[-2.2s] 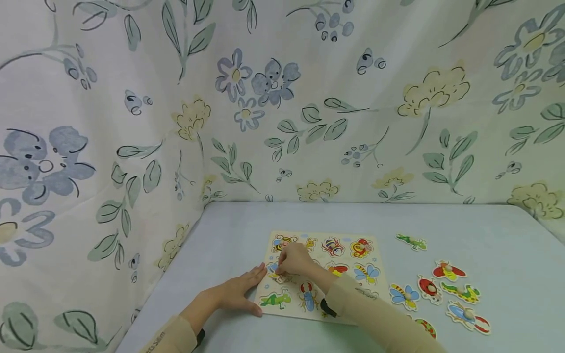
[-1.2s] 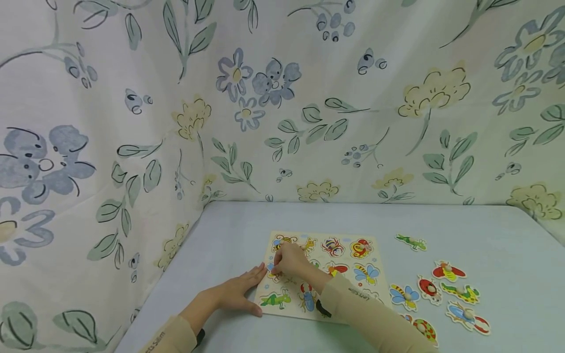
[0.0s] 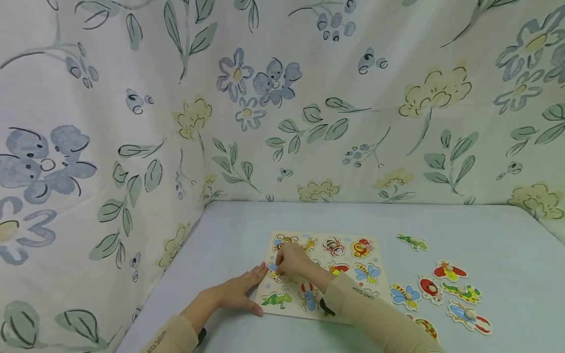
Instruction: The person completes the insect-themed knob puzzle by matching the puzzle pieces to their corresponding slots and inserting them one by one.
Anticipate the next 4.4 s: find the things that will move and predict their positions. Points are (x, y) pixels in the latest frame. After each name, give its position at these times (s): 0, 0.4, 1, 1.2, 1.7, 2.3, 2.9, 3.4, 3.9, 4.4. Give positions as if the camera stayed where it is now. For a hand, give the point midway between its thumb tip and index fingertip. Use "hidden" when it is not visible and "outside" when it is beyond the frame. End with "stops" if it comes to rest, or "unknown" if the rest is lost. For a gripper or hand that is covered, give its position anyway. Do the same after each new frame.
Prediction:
right hand: (275, 272) (274, 272) (275, 272) (275, 271) (276, 271) (292, 265) (314, 260) (336, 260) (349, 259) (372, 261)

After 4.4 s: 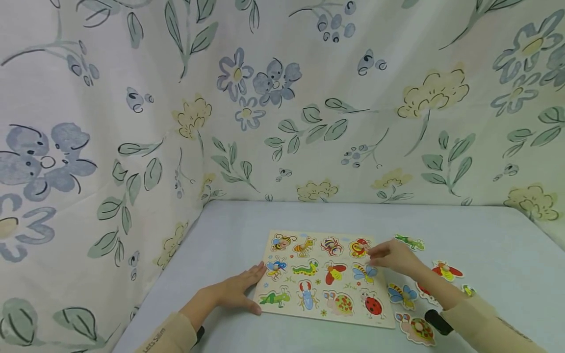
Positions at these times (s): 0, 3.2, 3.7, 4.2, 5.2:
green caterpillar puzzle piece: (467, 291) hidden hidden (423, 280) (389, 275)

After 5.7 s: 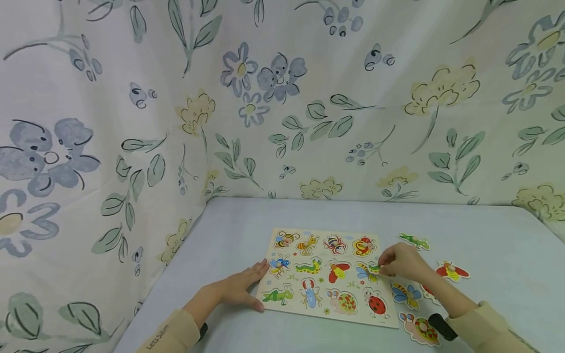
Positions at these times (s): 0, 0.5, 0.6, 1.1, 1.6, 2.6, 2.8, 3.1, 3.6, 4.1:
green caterpillar puzzle piece: (380, 270) (356, 268) (353, 269) (345, 270) (334, 269) (311, 268) (308, 268) stops
right hand: (381, 271) (358, 270) (354, 270) (345, 271) (335, 271) (313, 270) (311, 270) (309, 270) stops

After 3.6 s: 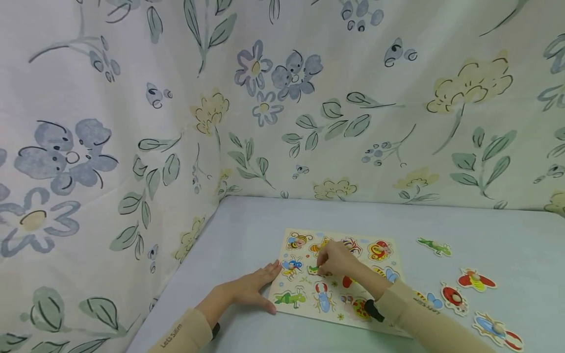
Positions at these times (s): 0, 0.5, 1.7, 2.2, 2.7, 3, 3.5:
right hand: (318, 272) (318, 273) (326, 269) (342, 266) (361, 260) (376, 258) (402, 261)

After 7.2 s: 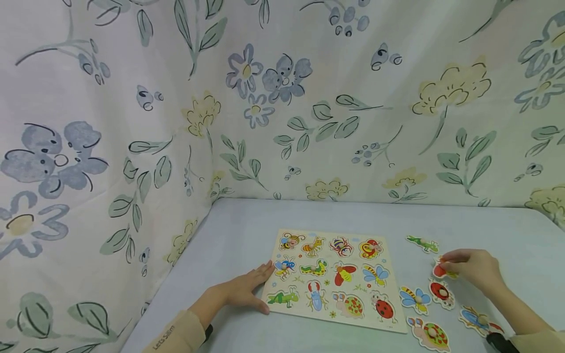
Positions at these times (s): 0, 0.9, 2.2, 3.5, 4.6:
red-winged firefly puzzle piece: (446, 270) (420, 274) (379, 274) (351, 272) (345, 275)
right hand: (446, 264) (416, 269) (375, 270) (345, 270) (339, 273)

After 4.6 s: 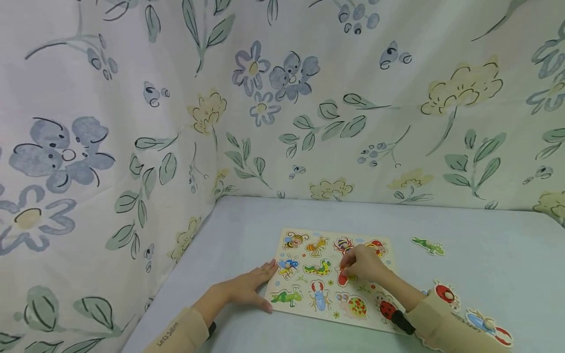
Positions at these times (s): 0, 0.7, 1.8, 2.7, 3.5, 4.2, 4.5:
right hand: (343, 274) (343, 274) (364, 266) (399, 283) (412, 292) (416, 302) (418, 304)

